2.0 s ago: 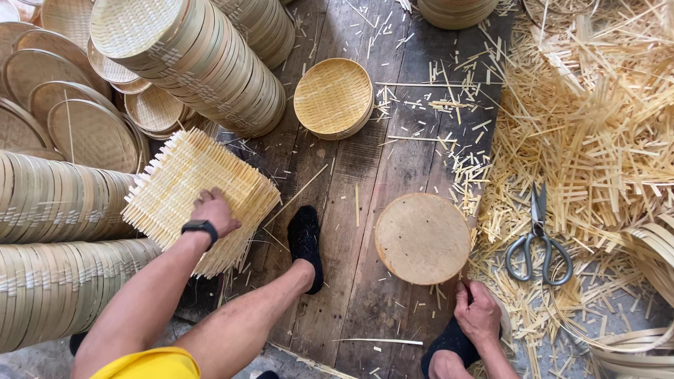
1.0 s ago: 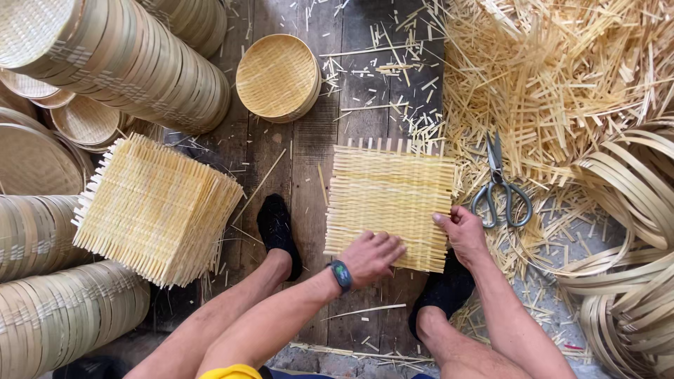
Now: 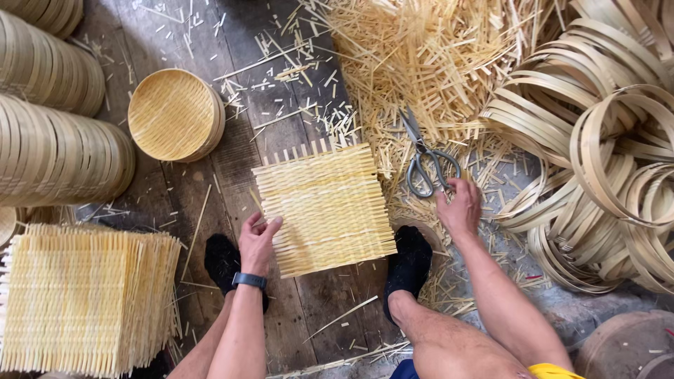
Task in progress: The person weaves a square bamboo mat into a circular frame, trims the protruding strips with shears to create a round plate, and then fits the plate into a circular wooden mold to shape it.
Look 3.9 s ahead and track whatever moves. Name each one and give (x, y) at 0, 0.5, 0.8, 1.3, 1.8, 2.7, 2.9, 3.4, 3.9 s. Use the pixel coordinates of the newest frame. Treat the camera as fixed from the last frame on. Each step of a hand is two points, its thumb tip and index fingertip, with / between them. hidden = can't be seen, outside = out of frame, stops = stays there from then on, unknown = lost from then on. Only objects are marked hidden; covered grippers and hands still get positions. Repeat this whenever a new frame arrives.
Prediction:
woven bamboo mat: (324, 211) (326, 209) (330, 206) (334, 201) (328, 211) stops
thin bamboo hoop: hidden hidden (496, 188) outside (568, 159) (395, 283) (387, 258) (353, 239) (329, 228)
left hand: (278, 222)/(259, 215) (266, 220)/(250, 215) (275, 217)/(260, 212) (276, 211)/(263, 206) (339, 174)/(339, 156) (322, 187)/(342, 234) (314, 187)/(339, 218) (283, 192)/(296, 206) (253, 192)/(266, 200)
right hand: (437, 193)/(451, 181) (480, 210)/(481, 209) (471, 221)/(471, 215) (660, 196)/(668, 188) (481, 214)/(480, 214) (356, 225)/(353, 225) (350, 211)/(355, 195) (387, 166)/(384, 192) (372, 181)/(371, 191)

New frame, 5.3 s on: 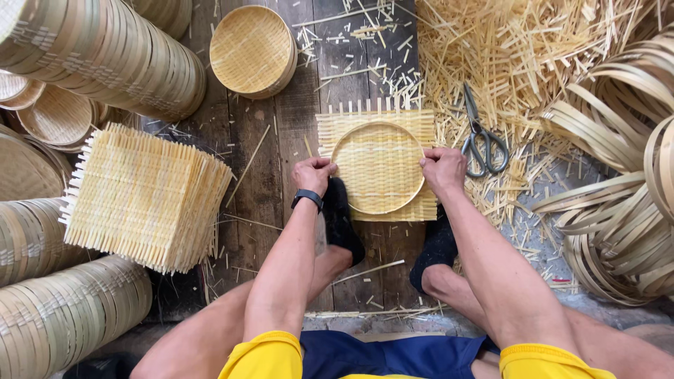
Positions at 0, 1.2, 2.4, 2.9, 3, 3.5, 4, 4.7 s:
woven bamboo mat: (377, 165) (381, 148) (389, 169) (387, 168) stops
left hand: (334, 166)/(327, 160) (372, 132)/(364, 116) (387, 120)/(380, 127) (388, 115)/(380, 125) (387, 114)/(381, 124) (389, 115)/(381, 128) (344, 119)/(341, 116) (353, 135)/(330, 121)
right hand: (423, 159)/(425, 151) (365, 208)/(363, 159) (397, 129)/(397, 128) (397, 127)/(394, 135) (396, 124)/(393, 130) (406, 127)/(413, 149) (363, 121)/(369, 130) (374, 120)/(387, 110)

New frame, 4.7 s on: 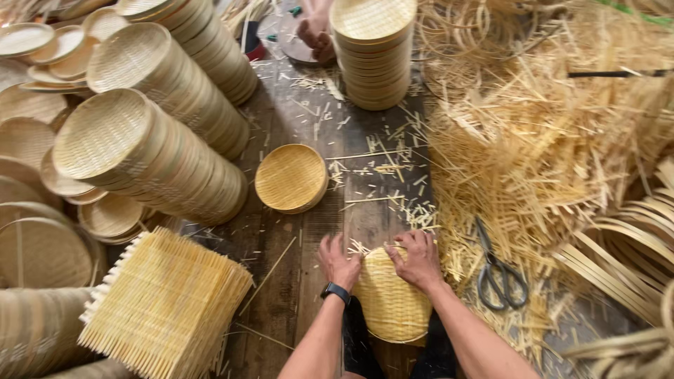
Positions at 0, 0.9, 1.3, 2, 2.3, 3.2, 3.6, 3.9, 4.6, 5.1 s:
round wooden mold: hidden (398, 282) (396, 286) (394, 287) (400, 289) (405, 288) (401, 291) (400, 292) (404, 290) (405, 296)
metal shears: (493, 265) (493, 265) (491, 261) (489, 320) (454, 294) (450, 279) (447, 282) (439, 276) (451, 280) (438, 276)
left hand: (364, 253)/(343, 238) (405, 321)/(389, 286) (419, 302)/(393, 250) (409, 307)/(382, 258) (398, 310)/(403, 261) (425, 299)/(403, 262) (416, 312)/(411, 271) (411, 315)/(414, 276) (422, 308)/(404, 265) (411, 328)/(417, 278)
right hand: (386, 247)/(398, 238) (475, 292)/(497, 274) (477, 291)/(503, 277) (478, 330)/(494, 328) (453, 307)/(477, 296) (463, 287)/(474, 283) (465, 286)/(472, 286) (456, 281)/(464, 279) (457, 287)/(473, 276) (459, 284)/(464, 274)

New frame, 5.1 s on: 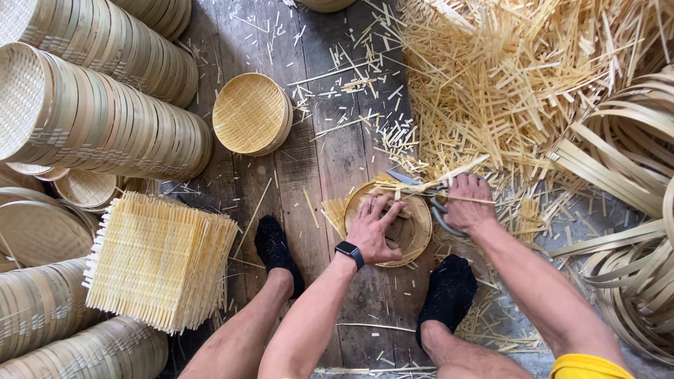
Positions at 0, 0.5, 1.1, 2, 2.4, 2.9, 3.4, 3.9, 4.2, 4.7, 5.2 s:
woven bamboo mat: (385, 222) (383, 217) (384, 218) (386, 223) (383, 225) (389, 239) (383, 239) (387, 244) (386, 245) (383, 233) (372, 221)
round wooden mold: (390, 222) (384, 217) (384, 220) (387, 223) (385, 226) (386, 240) (382, 239) (387, 241) (387, 241) (383, 229) (378, 218)
metal shears: (430, 194) (439, 199) (441, 202) (433, 197) (474, 190) (487, 193) stops
thin bamboo hoop: (388, 222) (383, 218) (384, 220) (386, 223) (383, 225) (389, 239) (383, 239) (387, 244) (386, 245) (383, 233) (372, 221)
left hand: (397, 253)/(401, 202) (409, 229)/(381, 195) (396, 248)/(399, 208) (404, 244)/(395, 199) (399, 239)/(399, 203) (399, 199)/(394, 194) (351, 197)/(348, 201) (352, 223)/(345, 224) (360, 258)/(363, 257) (374, 263)/(377, 257) (353, 249)/(355, 238)
right hand: (455, 199)/(461, 187) (453, 203)/(468, 200) (453, 204)/(470, 196) (453, 198)/(462, 194) (481, 197)/(489, 202) (421, 225)/(426, 223) (424, 232)/(430, 232) (428, 235)/(428, 236) (428, 249)/(427, 250) (424, 249)/(424, 250) (413, 239)/(434, 217)

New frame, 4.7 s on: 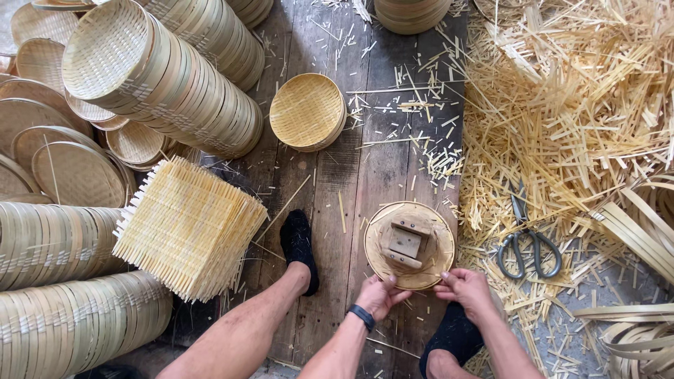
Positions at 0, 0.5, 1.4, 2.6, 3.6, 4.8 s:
woven bamboo mat: (410, 246) (403, 230) (401, 223) (303, 102) stops
round wooden mold: (408, 243) (408, 230) (437, 247) (458, 264) (404, 231) (404, 223)
thin bamboo hoop: (410, 246) (403, 230) (401, 223) (303, 102) stops
left hand: (392, 274)/(396, 268) (377, 254)/(380, 245) (372, 199)/(380, 202) (303, 143)/(311, 135) (369, 215)/(369, 206) (229, 257)/(182, 218)
right hand: (445, 272)/(444, 273) (439, 257)/(463, 242) (454, 265)/(467, 231) (483, 284)/(484, 257) (439, 237)/(430, 236) (431, 254)/(424, 262)

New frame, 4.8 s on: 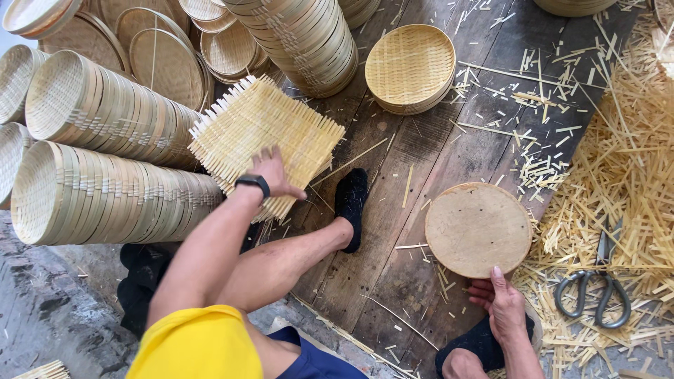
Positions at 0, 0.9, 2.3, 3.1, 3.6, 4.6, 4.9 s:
woven bamboo mat: (265, 142) (350, 85) (500, 229) (505, 235) stops
thin bamboo hoop: hidden hidden outside outside (596, 245) (562, 246) (616, 228)
left hand: (304, 196)/(273, 144) (323, 145)/(339, 120) (445, 199)/(431, 184) (458, 180)/(449, 163) (510, 173)/(520, 191) (486, 177)/(510, 198) (504, 223)/(531, 213)
right hand: (497, 272)/(482, 276) (539, 277)/(524, 273) outside outside (628, 316)/(638, 307) outside/(644, 247) outside

